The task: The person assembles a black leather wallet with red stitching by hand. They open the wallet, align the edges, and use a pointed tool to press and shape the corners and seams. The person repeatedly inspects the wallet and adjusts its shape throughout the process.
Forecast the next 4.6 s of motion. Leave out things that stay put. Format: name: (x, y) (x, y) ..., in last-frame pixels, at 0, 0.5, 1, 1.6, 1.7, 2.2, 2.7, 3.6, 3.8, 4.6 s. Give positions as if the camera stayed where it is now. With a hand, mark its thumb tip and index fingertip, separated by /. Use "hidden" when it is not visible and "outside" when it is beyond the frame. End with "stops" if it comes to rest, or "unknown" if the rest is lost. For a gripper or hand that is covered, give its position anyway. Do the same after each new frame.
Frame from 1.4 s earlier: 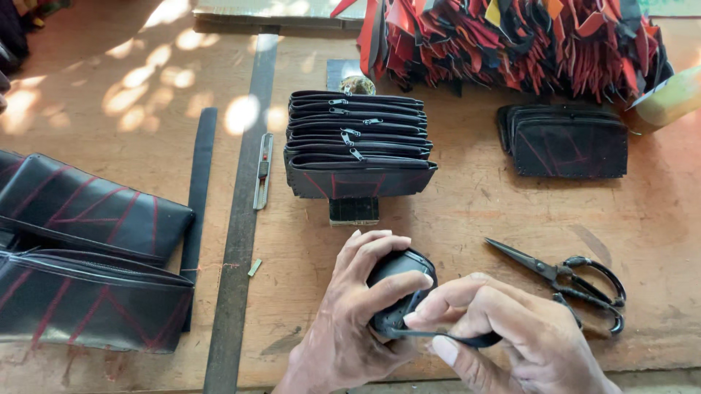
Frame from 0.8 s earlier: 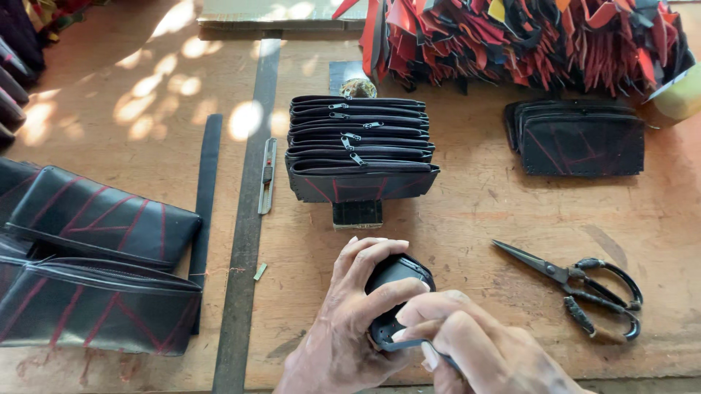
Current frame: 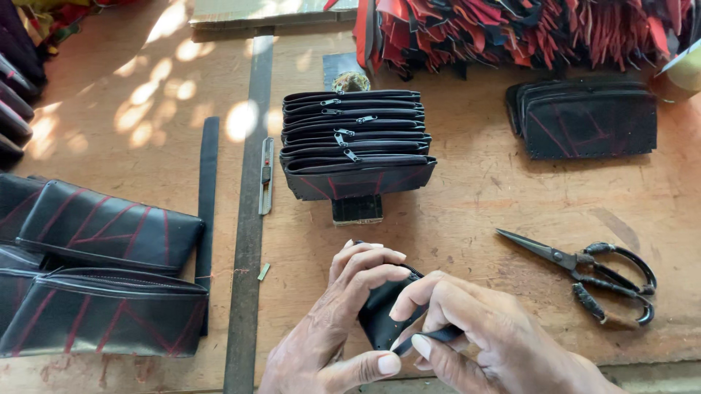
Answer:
black leather wallet with red stitching: (391, 310) (381, 305) (373, 351) (362, 353) (361, 356) (357, 349) (359, 349) (362, 343) (363, 343) (352, 356)
left hand: (401, 364)/(403, 277) (409, 358)/(405, 269) outside/(406, 339) outside/(396, 336) outside/(382, 324) outside/(347, 317) (372, 384)/(346, 322) (371, 370)/(329, 330) (371, 373)/(329, 328) (360, 338)/(320, 286)
right hand: (419, 343)/(443, 335) (418, 331)/(442, 324) (394, 382)/(410, 368) (396, 378)/(402, 364) (401, 375)/(406, 362) (398, 351)/(408, 342) (397, 349)/(407, 338) (397, 317)/(403, 323) (397, 315)/(401, 321) (364, 316)/(366, 314)

